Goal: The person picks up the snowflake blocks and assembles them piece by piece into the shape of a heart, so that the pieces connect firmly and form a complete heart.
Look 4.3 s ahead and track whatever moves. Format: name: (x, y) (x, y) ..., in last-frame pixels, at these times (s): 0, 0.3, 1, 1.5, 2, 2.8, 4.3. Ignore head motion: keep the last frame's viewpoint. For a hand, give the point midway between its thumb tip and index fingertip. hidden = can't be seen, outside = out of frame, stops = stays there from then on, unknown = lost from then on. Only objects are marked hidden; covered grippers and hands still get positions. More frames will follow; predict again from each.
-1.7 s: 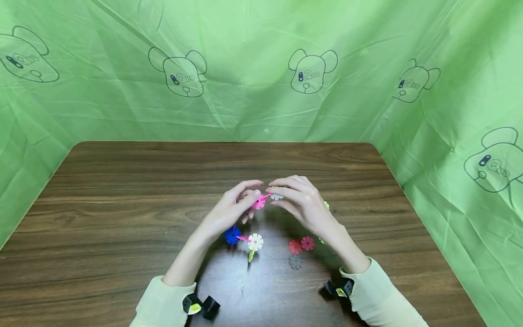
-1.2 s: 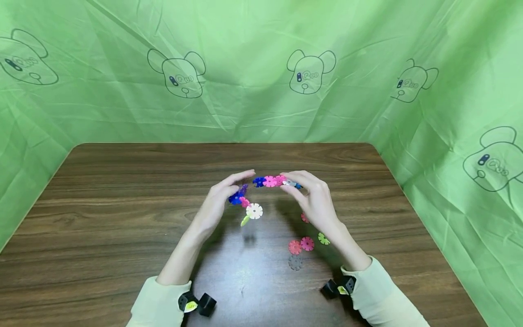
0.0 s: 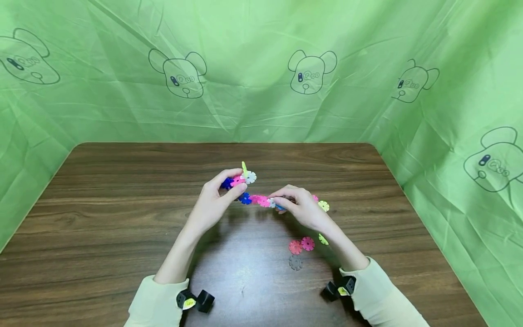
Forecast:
multicolored snowflake block chain: (248, 197) (248, 203) (245, 206) stops
red snowflake block: (295, 247) (295, 247) (295, 247) (295, 247) (296, 247) (286, 216) (249, 174)
right hand: (269, 200) (267, 206) (284, 203) (290, 241) (292, 253) (283, 219) (248, 172)

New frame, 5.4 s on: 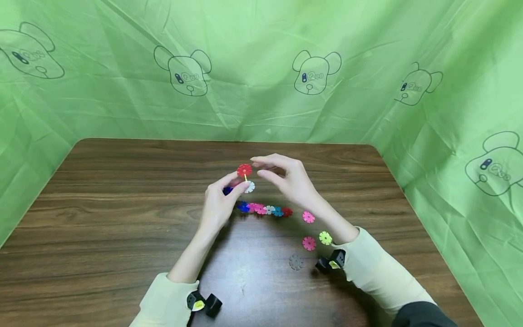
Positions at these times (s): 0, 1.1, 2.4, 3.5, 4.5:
gray snowflake block: (296, 263) (296, 263) (295, 261) (273, 189) (257, 172)
right hand: (253, 167) (288, 233) (294, 266) (268, 189) (253, 172)

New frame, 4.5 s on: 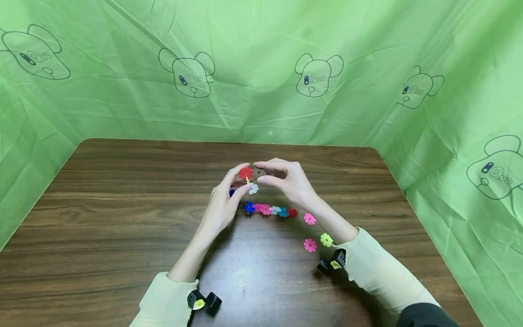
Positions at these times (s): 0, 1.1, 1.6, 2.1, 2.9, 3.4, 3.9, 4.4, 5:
pink snowflake block: (315, 201) (315, 201) (315, 201) (315, 201) (315, 201) (315, 201) (315, 201) (316, 199) (299, 181)
right hand: (255, 172) (252, 173) (251, 173) (251, 175) (268, 174) (299, 189) (310, 201) (312, 202) (295, 180)

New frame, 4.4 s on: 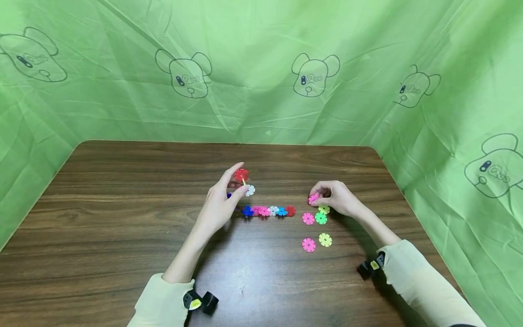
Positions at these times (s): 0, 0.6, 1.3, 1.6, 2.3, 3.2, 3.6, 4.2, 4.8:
pink snowflake block: (314, 199) (296, 181) (270, 170) (267, 168) (258, 173) (254, 175) stops
right hand: (310, 202) (293, 180) (268, 168) (266, 168) (257, 173) (253, 174) (273, 176) (297, 205) (306, 221)

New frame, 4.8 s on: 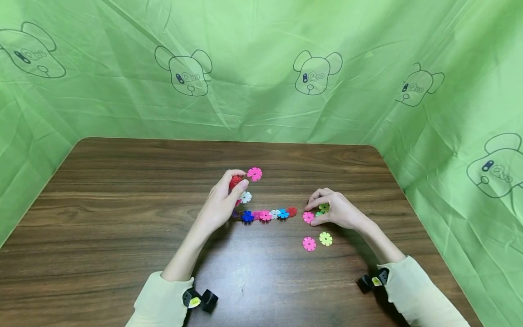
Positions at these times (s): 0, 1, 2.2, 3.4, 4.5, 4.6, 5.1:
pink snowflake block: (309, 217) (297, 193) (269, 177) (267, 175) (265, 175) (265, 175) (261, 178)
right hand: (307, 220) (293, 192) (264, 177) (263, 176) (260, 176) (261, 176) (256, 179)

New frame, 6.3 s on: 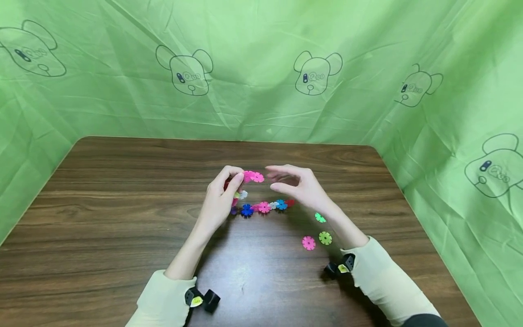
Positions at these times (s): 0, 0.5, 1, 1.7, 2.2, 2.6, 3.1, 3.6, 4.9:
yellow snowflake block: (325, 206) (325, 206) (325, 206) (325, 207) (323, 197) (304, 185) (279, 180) (273, 180) (262, 180)
left hand: (242, 176) (241, 174) (242, 175) (242, 175) (241, 175) (241, 175) (243, 177) (243, 176) (253, 181)
right hand: (268, 178) (304, 191) (320, 201) (323, 208) (322, 197) (305, 183) (280, 176) (273, 177) (264, 177)

